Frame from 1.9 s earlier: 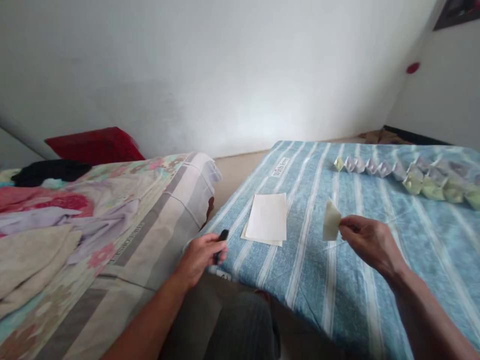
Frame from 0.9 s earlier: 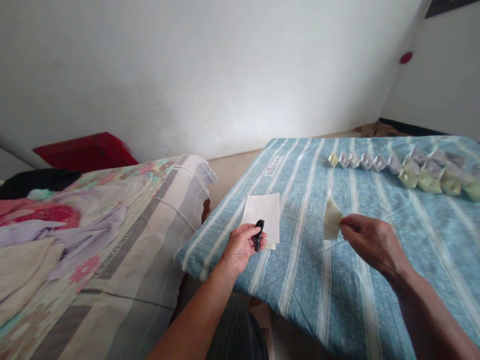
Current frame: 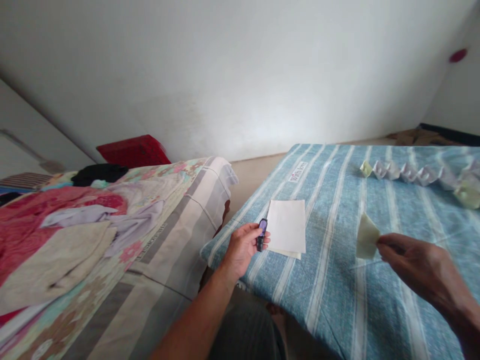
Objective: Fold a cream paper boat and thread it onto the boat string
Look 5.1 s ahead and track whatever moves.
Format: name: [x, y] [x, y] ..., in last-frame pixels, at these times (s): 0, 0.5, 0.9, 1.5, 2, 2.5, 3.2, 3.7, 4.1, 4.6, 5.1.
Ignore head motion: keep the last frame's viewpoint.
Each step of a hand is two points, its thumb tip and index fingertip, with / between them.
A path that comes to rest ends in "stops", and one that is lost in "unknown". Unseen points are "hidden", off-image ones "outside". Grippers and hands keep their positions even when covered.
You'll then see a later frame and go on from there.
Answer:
black smart watch: [262, 229] [282, 230] [283, 231] [282, 232] [281, 231] [281, 229] [283, 229] [283, 230] [280, 229] [275, 232] [265, 232]
left hand: [265, 230]/[263, 229] [289, 242]/[285, 232] [291, 243]/[286, 233] [290, 244]/[286, 233] [290, 243]/[285, 233] [291, 240]/[281, 228] [292, 239]/[282, 226] [293, 237]/[283, 227] [288, 238]/[279, 228] [285, 241]/[276, 230] [275, 240]/[267, 230]

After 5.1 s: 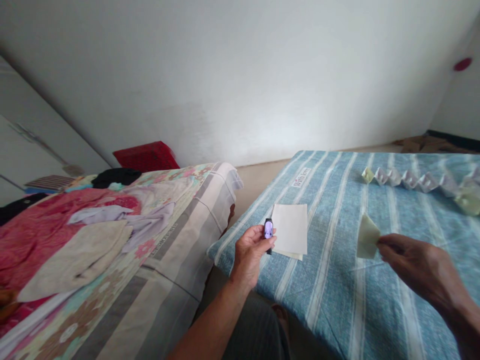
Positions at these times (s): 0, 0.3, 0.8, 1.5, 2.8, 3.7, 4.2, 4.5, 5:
cream folded paper boat: [367, 238] [367, 238] [369, 237] [370, 237] [368, 239] [367, 237] [396, 235] [401, 233] [390, 233]
black smart watch: [269, 230] [264, 231] [258, 233] hidden [262, 228] [261, 223] stops
left hand: [278, 239]/[271, 230] [274, 238]/[268, 229] [266, 240]/[261, 234] unknown
right hand: [381, 248]/[374, 248] [380, 248]/[374, 250] [381, 247]/[375, 250] [384, 247]/[377, 250] [381, 250]/[376, 255] [382, 246]/[375, 251] [410, 246]/[399, 251] [416, 249]/[402, 251] [410, 249]/[395, 251]

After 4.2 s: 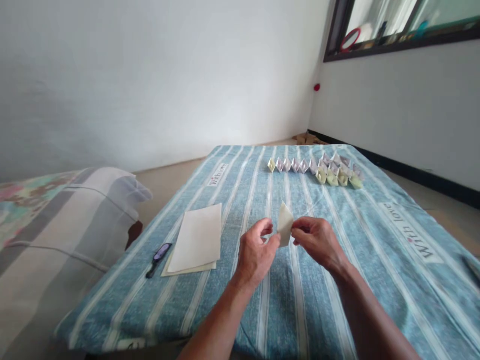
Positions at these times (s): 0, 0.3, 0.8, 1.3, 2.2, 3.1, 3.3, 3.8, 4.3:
left hand: [277, 235]/[273, 222] [280, 234]/[279, 220] [281, 235]/[280, 222] [282, 235]/[282, 221] [280, 236]/[283, 224] [280, 233]/[280, 220] [279, 232]/[282, 229] [280, 232]/[284, 240] [280, 232]/[284, 235]

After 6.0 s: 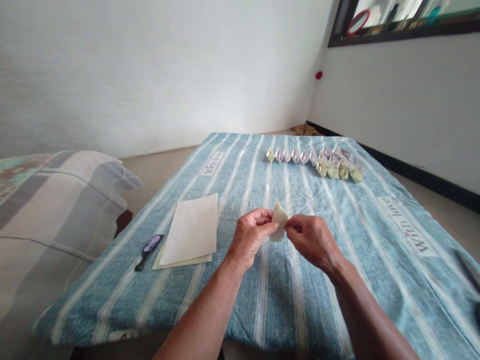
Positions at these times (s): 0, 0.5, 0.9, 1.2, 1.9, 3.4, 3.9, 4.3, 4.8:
cream folded paper boat: [279, 221] [279, 223] [279, 222] [278, 223] [279, 222] [280, 222] [281, 222] [279, 224] [289, 233]

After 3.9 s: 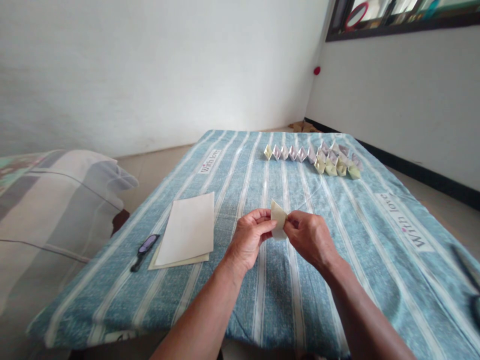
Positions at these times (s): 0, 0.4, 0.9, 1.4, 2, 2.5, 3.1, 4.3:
cream folded paper boat: [278, 220] [276, 222] [286, 232] [283, 242] [283, 242] [282, 240] [281, 231] [278, 223]
left hand: [280, 222]/[278, 216] [274, 215]/[274, 212] [281, 229]/[281, 224] [286, 239]/[283, 240] [289, 238]/[285, 243] [279, 243]/[282, 241] [277, 227]/[274, 224] [274, 232]/[286, 229]
right hand: [289, 223]/[289, 235] [286, 225]/[284, 235] [289, 231]/[286, 236] [284, 238]/[281, 242] [283, 240]/[285, 244] [282, 236]/[283, 243] [279, 229]/[286, 239] [286, 226]/[290, 239]

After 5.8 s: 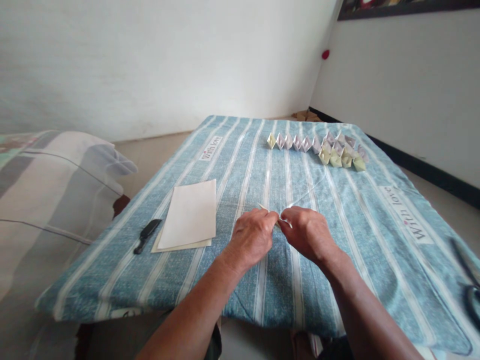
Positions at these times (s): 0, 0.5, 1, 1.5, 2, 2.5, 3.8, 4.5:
cream folded paper boat: [279, 219] [273, 218] [272, 217] [273, 221] [272, 223] [272, 223] [267, 227] [265, 225]
left hand: [267, 223]/[272, 230] [263, 216]/[270, 223] [264, 218]/[273, 224] [264, 221]/[275, 226] [264, 224]/[273, 229] [264, 224]/[274, 231] [262, 230]/[265, 237] [259, 226]/[265, 232]
right hand: [282, 219]/[285, 226] [278, 220]/[274, 223] [279, 221]/[275, 227] [277, 223]/[270, 229] [276, 227]/[272, 234] [276, 227]/[273, 235] [268, 242]/[264, 247] [268, 244]/[264, 248]

